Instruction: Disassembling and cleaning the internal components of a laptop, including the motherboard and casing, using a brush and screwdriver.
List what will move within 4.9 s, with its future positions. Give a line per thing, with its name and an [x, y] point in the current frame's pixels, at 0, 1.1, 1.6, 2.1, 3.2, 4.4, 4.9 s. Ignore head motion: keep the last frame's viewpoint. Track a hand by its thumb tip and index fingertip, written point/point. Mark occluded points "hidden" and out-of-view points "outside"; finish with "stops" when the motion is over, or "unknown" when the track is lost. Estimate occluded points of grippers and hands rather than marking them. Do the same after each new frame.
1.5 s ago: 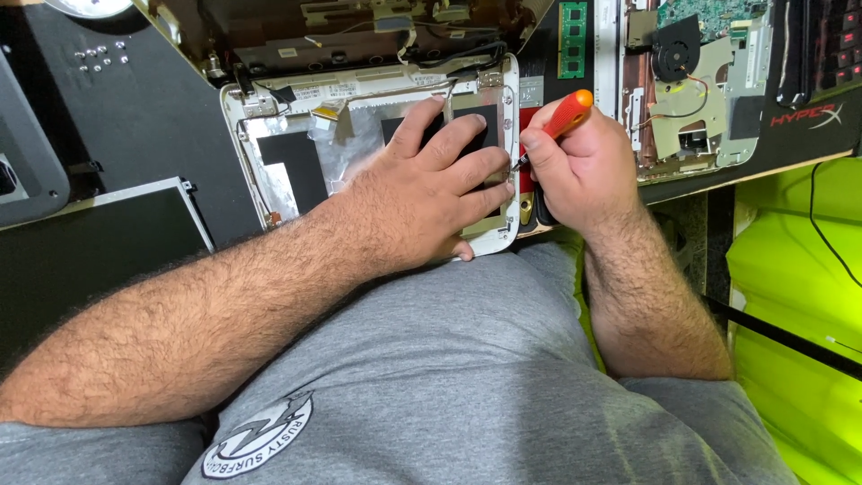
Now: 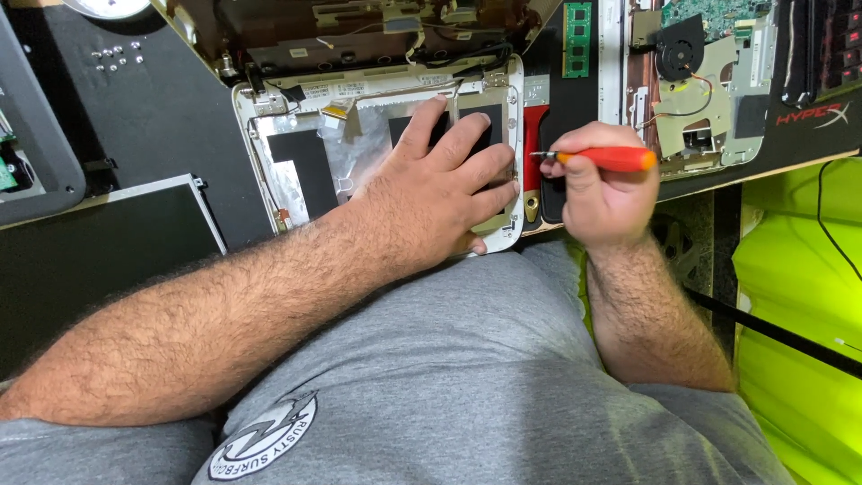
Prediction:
orange-handled screwdriver: [603, 159] [584, 199] [569, 199] [581, 186] [575, 146] stops
left hand: [477, 254]/[516, 183] [493, 265]/[523, 186] [492, 256]/[515, 199] [486, 261]/[517, 210] [317, 280]/[286, 281] [317, 283]/[293, 277] [311, 290]/[291, 288]
right hand: [574, 151]/[567, 144] [560, 187]/[551, 164] [542, 193]/[542, 170] [534, 214]/[567, 154] [542, 198]/[552, 150] [491, 245]/[501, 240] [513, 258]/[527, 261]

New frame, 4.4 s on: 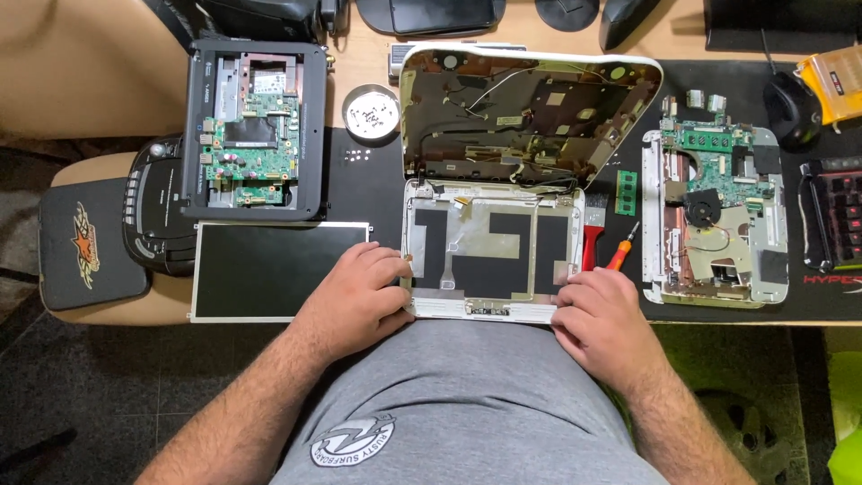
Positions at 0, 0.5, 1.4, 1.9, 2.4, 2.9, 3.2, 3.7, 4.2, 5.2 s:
LCD screen panel: [279, 271] [279, 271] [279, 271] [279, 271] [279, 271] [279, 271] [279, 271] [279, 271] [293, 276] outside
left hand: [412, 312]/[400, 300] [410, 312]/[402, 302] [461, 202]/[457, 198] [442, 219]/[444, 200] [400, 113]/[392, 65] [395, 114]/[413, 99] [401, 106]/[418, 81] [267, 264]/[256, 236] [247, 324]/[203, 280] outside
right hand: [548, 324]/[557, 321] [566, 328]/[577, 331] [559, 336]/[567, 335] [558, 335]/[566, 331] [563, 334]/[573, 332] [565, 332]/[574, 326] [541, 325]/[553, 320] [543, 327]/[551, 322] [397, 350]/[382, 306] [434, 360]/[417, 336]

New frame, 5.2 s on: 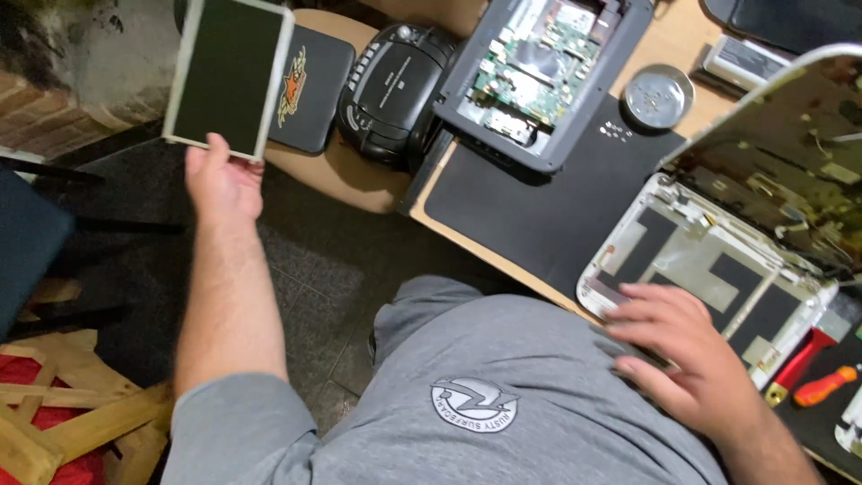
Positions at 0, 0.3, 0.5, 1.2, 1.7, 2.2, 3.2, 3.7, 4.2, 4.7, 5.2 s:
white hinged laptop casing: [748, 226] [748, 226] [748, 226] [748, 226] [748, 226] [744, 224] [857, 244] [830, 243] [754, 211] [734, 201] [726, 190]
LCD screen panel: [229, 74] [287, 95] [291, 87] [312, 80] [314, 86] stops
left hand: [219, 132]/[219, 128] [270, 127]/[272, 125] [275, 122]/[279, 119] [281, 120]/[277, 125] [505, 147]/[518, 114] [800, 46]/[817, 43] [650, 168]/[658, 162] [618, 267]/[612, 201] [578, 267]/[595, 204] [582, 283]/[593, 219] [585, 284]/[591, 225]
right hand: [617, 366]/[606, 334] [662, 376]/[655, 362] [657, 375]/[652, 363] [668, 404]/[665, 391] [702, 394]/[718, 381] [711, 408]/[721, 391] outside/[837, 358] outside outside outside outside

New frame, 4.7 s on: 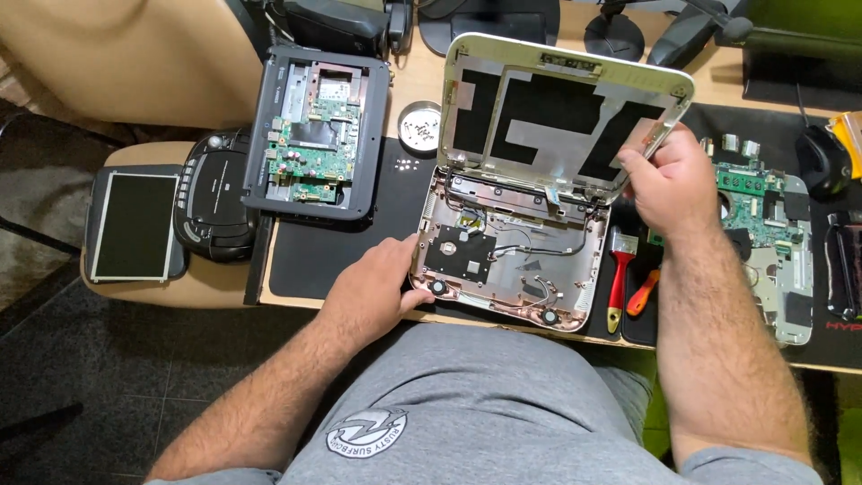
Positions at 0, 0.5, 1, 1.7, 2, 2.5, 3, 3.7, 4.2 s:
orange-handled screwdriver: [645, 290] [645, 290] [649, 286] [657, 288] [661, 289] stops
red-handled paintbrush: [620, 269] [620, 269] [620, 269] [618, 263] [654, 239] [497, 256] [467, 248] [647, 251] [616, 257]
left hand: [434, 300]/[422, 243] [439, 300]/[423, 249] [434, 296]/[417, 276] [437, 293]/[420, 273] [438, 301]/[419, 278] [437, 295]/[419, 274] [434, 297]/[415, 277] [295, 191]/[276, 112] [295, 197]/[279, 131]
right hand: [626, 153]/[632, 160] [610, 164]/[627, 132] [648, 292]/[643, 275] [610, 288]/[616, 255] [660, 267]/[647, 258] [506, 261]/[507, 256] [478, 261]/[471, 257] [613, 304]/[634, 255] [576, 313]/[602, 261]

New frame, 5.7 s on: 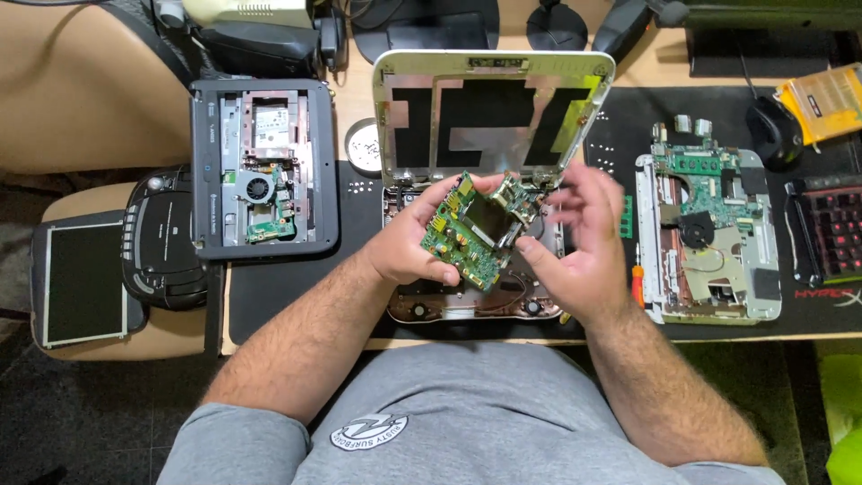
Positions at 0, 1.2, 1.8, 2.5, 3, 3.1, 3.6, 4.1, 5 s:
green motherboard with black patch: [485, 224] [469, 229] [471, 230] [472, 232] [472, 229] [467, 228] [458, 235] [458, 229] [465, 235]
left hand: [462, 289]/[487, 181] [436, 274]/[480, 198] [438, 274]/[483, 203] [444, 272]/[482, 204] [437, 269]/[485, 200] [428, 255]/[483, 189] [435, 256]/[478, 190] [427, 221]/[478, 192] [446, 230]/[489, 216]
right hand: [518, 241]/[572, 164] [474, 228]/[485, 188] [478, 224]/[488, 198] [480, 219]/[490, 196] [496, 211]/[497, 198] [502, 206]/[503, 192] [478, 239]/[484, 210] [482, 245]/[480, 221] [475, 246]/[478, 242]

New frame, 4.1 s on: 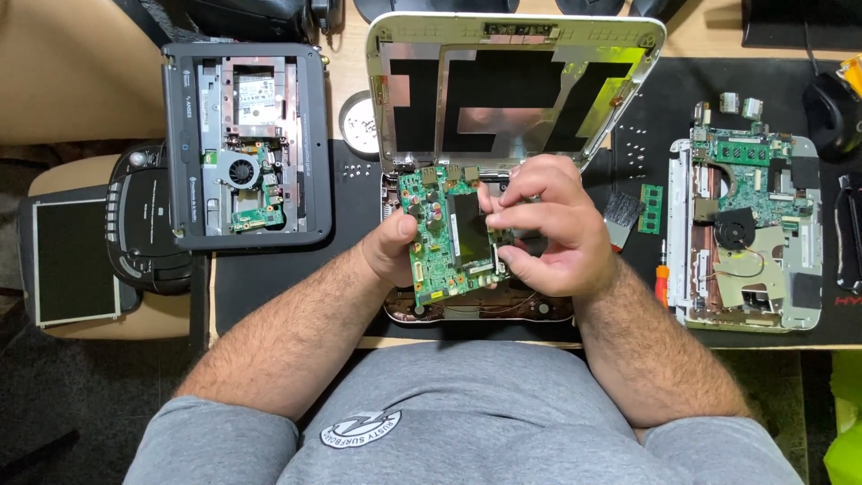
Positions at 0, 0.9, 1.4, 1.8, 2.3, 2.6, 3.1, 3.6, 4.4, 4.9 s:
left hand: [429, 226]/[490, 192] [451, 231]/[501, 213] [454, 229]/[500, 212] [452, 228]/[500, 201] [448, 228]/[509, 195] [454, 233]/[509, 194] [461, 258]/[501, 185] [461, 260]/[499, 193] [462, 254]/[504, 188] [456, 258]/[495, 182]
right hand: [492, 251]/[491, 224] [484, 253]/[487, 248] [484, 251]/[489, 248] [490, 236]/[498, 241] [493, 237]/[507, 189] [494, 237]/[514, 179] [487, 226]/[518, 163] [489, 232]/[500, 183] [490, 248]/[499, 214] [481, 250]/[509, 191]

